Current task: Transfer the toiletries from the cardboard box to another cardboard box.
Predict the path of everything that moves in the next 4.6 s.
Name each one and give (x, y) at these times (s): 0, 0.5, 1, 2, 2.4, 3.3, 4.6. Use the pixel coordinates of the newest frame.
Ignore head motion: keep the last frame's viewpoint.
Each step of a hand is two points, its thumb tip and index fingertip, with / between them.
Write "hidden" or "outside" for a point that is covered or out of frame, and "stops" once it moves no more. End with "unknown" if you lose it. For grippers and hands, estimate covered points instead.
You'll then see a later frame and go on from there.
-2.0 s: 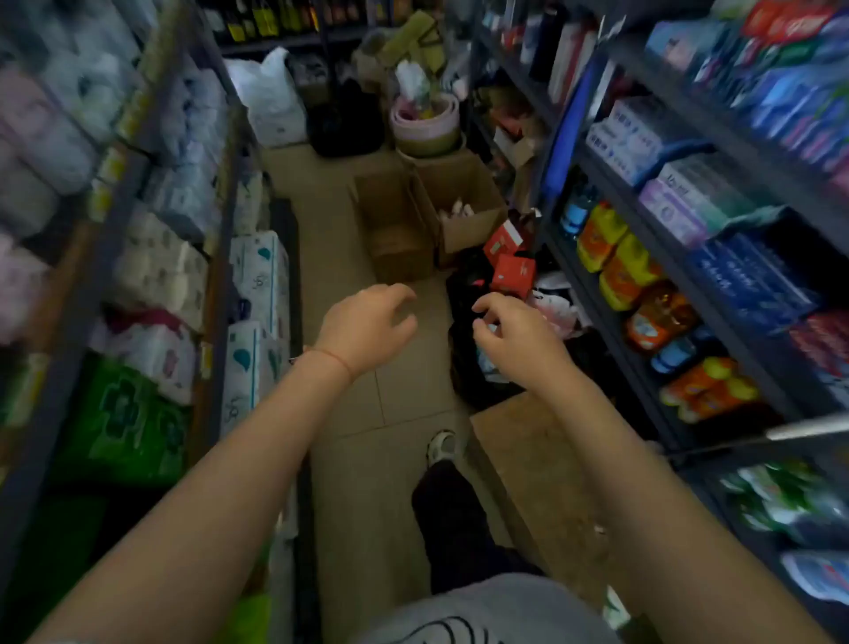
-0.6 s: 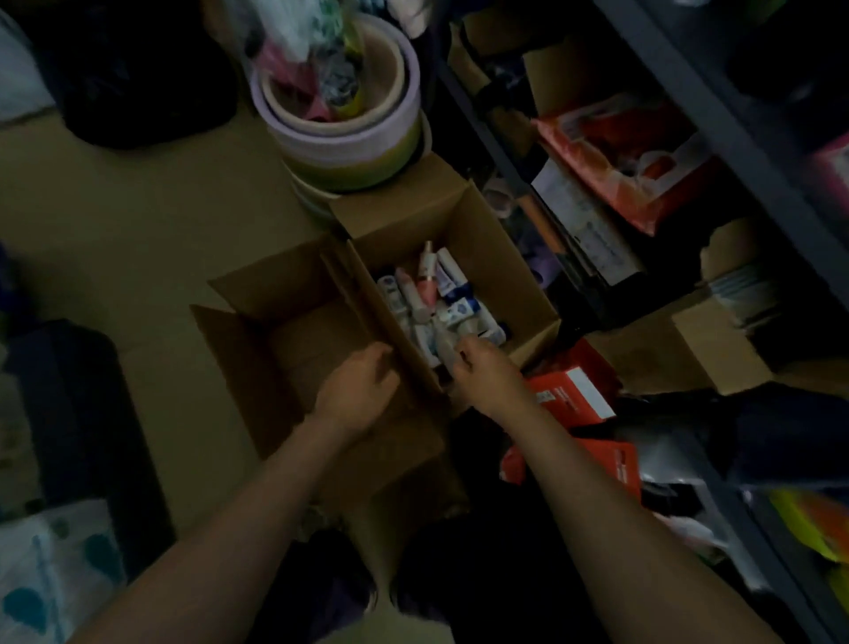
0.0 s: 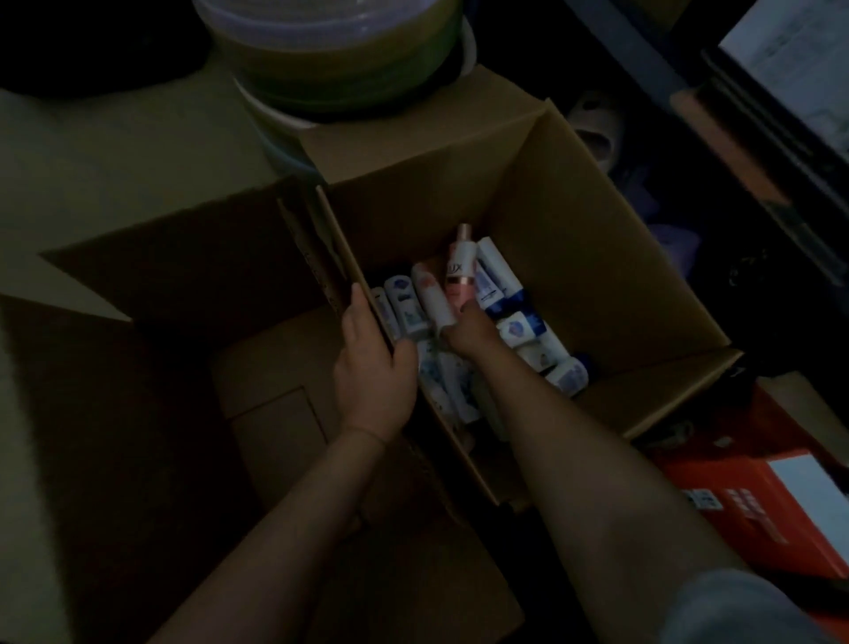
pink and white Lux bottle: (434, 297) (438, 301) (344, 303) (364, 469) stops
pink and white Lux bottle: (460, 270) (460, 270) (460, 270) (460, 270) (463, 280) (452, 255) (273, 451)
left hand: (402, 332)/(355, 280) (405, 330)/(360, 278) (283, 310)/(301, 285) (412, 285)/(363, 283) (375, 290)/(352, 263) (377, 286)/(346, 260) (389, 298)/(338, 306)
right hand: (439, 325)/(462, 303) (436, 299)/(455, 300) (360, 415)/(343, 325) (449, 253)/(435, 256) (460, 280)/(466, 279) (453, 291)/(442, 280) (413, 310)/(388, 318)

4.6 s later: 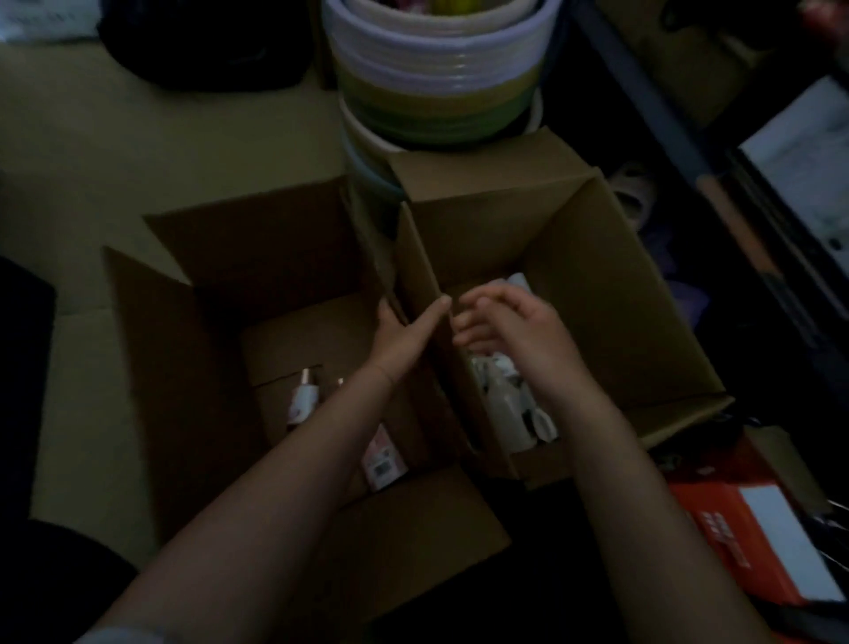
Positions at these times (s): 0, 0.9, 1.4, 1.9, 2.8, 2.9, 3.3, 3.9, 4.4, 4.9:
white pump bottle with black label: (508, 410) (508, 410) (510, 420) (505, 261) (290, 312) (320, 330) (345, 375) (332, 371) stops
white bottle with blue cap: (532, 355) (532, 355) (532, 355) (532, 355) (532, 355) (532, 355) (532, 355) (515, 362) (507, 336) (471, 179)
left hand: (454, 293)/(400, 297) (441, 309)/(437, 309) (446, 310)/(438, 312) (462, 280)/(437, 287) (303, 319)/(314, 320) (328, 340)/(328, 345) (333, 351)/(328, 352) (443, 292)/(414, 260) (446, 287)/(416, 255) (471, 220)/(443, 176)
right hand: (480, 300)/(461, 303) (496, 309)/(498, 313) (491, 415)/(508, 361) (498, 253)/(520, 221) (443, 314)/(435, 323) (444, 315)/(435, 323) (464, 336)/(455, 340) (529, 343)/(554, 338) (501, 338)/(519, 322) (458, 185)/(459, 169)

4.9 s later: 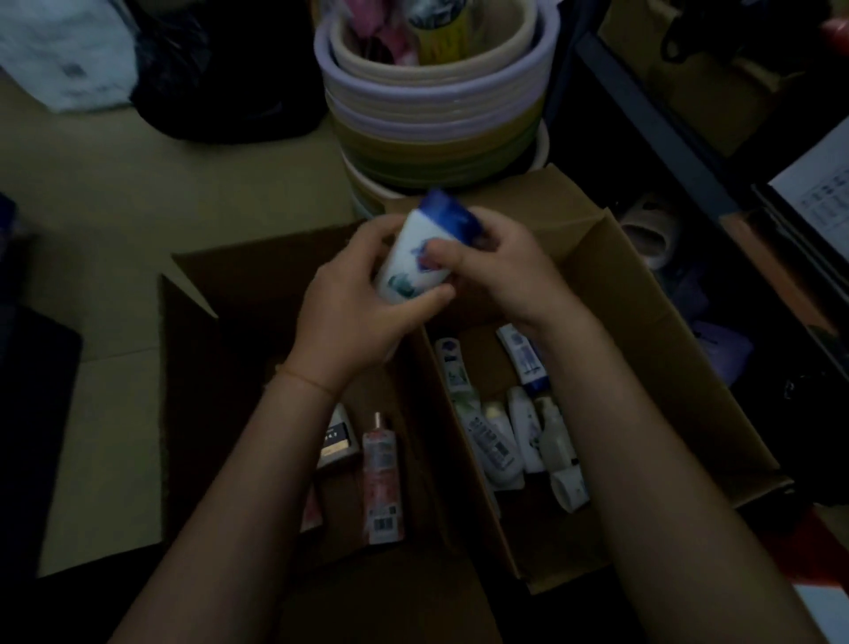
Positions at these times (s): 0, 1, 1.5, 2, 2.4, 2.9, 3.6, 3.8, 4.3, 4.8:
white bottle with blue cap: (424, 250) (379, 381) (368, 413) stops
pair of white bottles with blue caps: (451, 361) (438, 363) (438, 364) (439, 366) (477, 293) (334, 385) (278, 443) stops
pair of white bottles with green and pale caps: (491, 447) (491, 447) (491, 447) (491, 447) (491, 447) (491, 447) (491, 447) (493, 460) (478, 469) (483, 483)
left hand: (442, 284)/(412, 236) (437, 345)/(408, 316) (438, 346)/(408, 318) (439, 342)/(407, 313) (433, 327)/(408, 323) (336, 365)/(313, 356) (458, 358)/(422, 343) (443, 362)/(423, 347) stops
right hand: (429, 245)/(432, 226) (443, 354)/(452, 365) unknown

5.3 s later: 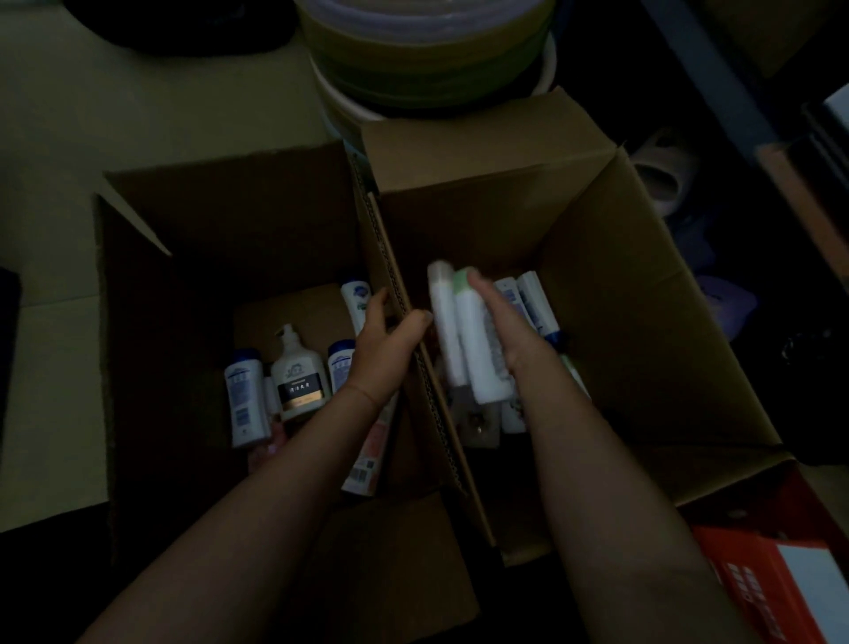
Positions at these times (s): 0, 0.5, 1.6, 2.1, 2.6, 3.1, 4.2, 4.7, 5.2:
pair of white bottles with green and pale caps: (468, 332) (310, 303) (300, 313) stops
pair of white bottles with blue caps: (529, 304) (529, 304) (519, 302) (501, 310) (504, 294) (374, 187) (305, 355) stops
pair of white bottles with yellow and pale caps: (496, 418) (496, 418) (496, 418) (496, 418) (496, 418) (496, 418) hidden (484, 395) (419, 219)
left hand: (431, 311)/(402, 287) (330, 254)/(347, 274) (441, 260)/(414, 203) (444, 257)/(416, 212) (446, 254)/(415, 223) (373, 172)/(374, 179) (424, 298)/(396, 262) (428, 293)/(397, 258) (378, 213)/(381, 223)
right hand: (464, 275)/(447, 308) (321, 194)/(326, 226) (517, 320)/(548, 305) (481, 339)/(528, 318) (482, 310)/(507, 298) (368, 209)/(358, 203) unknown

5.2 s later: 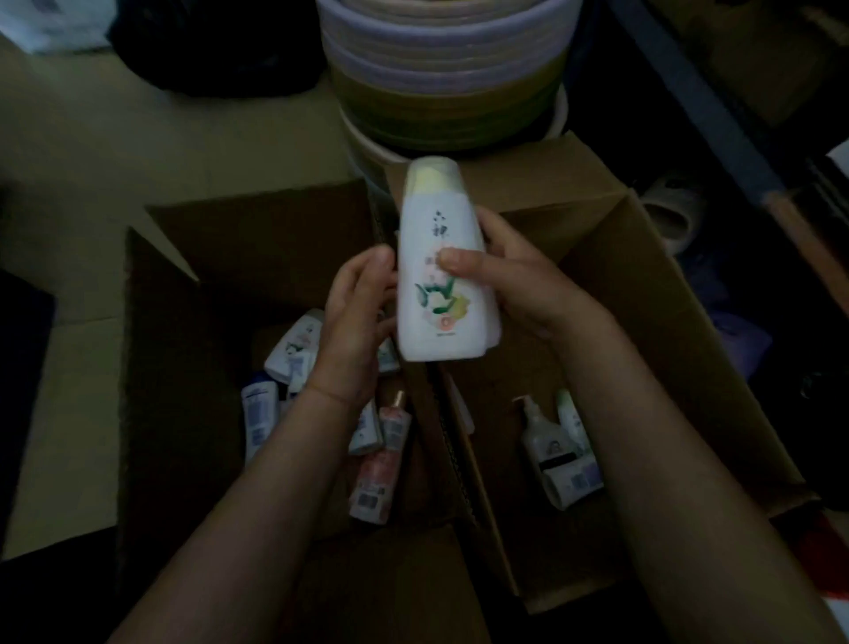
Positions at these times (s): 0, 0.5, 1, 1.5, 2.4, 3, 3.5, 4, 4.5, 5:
pair of white bottles with yellow and pale caps: (444, 266) (314, 384) (371, 333) stops
pale bottle with green cap: (459, 406) (455, 397) (451, 388) (448, 379) (320, 422) (345, 439) stops
white bottle with blue cap: (576, 481) (576, 481) (576, 481) (576, 481) (576, 481) (565, 489) (561, 426) (460, 267) (321, 348) (337, 330)
left hand: (401, 252)/(401, 259) (315, 356)/(290, 342) (439, 341)/(414, 313) (438, 342)/(414, 312) (323, 364)/(311, 353) (517, 327)/(510, 332) (521, 327)/(510, 338) (474, 259)/(463, 257) (339, 312)/(319, 307) (518, 322)/(506, 327)
right hand: (433, 262)/(442, 214) (475, 291)/(460, 301) unknown

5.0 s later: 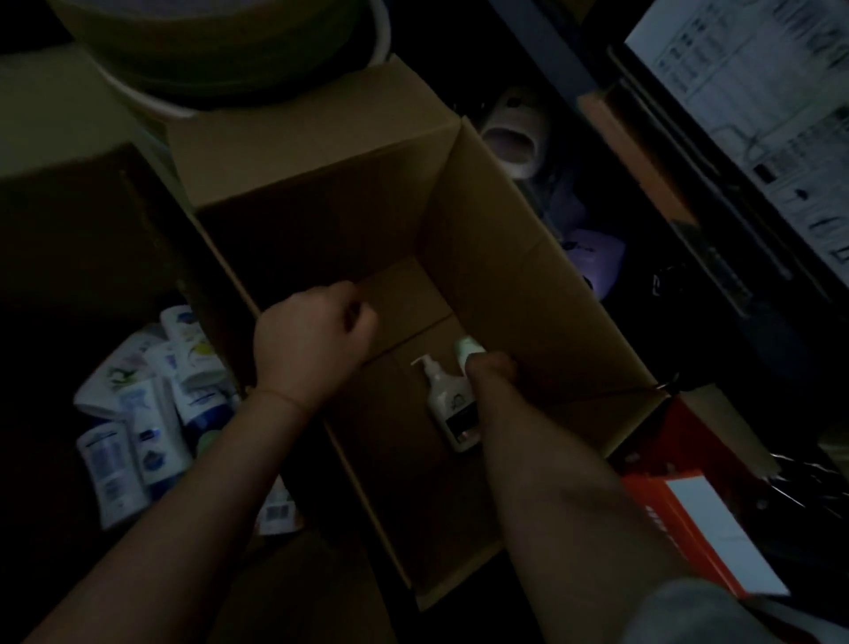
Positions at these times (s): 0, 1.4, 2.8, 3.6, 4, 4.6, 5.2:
white bottle with green cap: (471, 359) (237, 267) (207, 412) stops
white pump bottle with black label: (452, 405) (452, 405) (373, 432) (336, 260) (120, 376) (149, 433) (149, 433)
open brown cardboard box: (146, 412) (146, 412) (146, 412) (146, 412) (146, 412) (106, 486) (130, 456)
left hand: (364, 290)/(356, 297) (260, 235)/(240, 232) (305, 368)/(262, 321) (231, 328)/(255, 327) (109, 377)/(93, 365) outside (22, 448)/outside
right hand: (461, 358)/(481, 364) (277, 231)/(245, 245) (349, 433)/(352, 425) (299, 159)/(298, 203) (40, 285)/(92, 258) (202, 361)/(221, 342) (225, 370)/(245, 382)

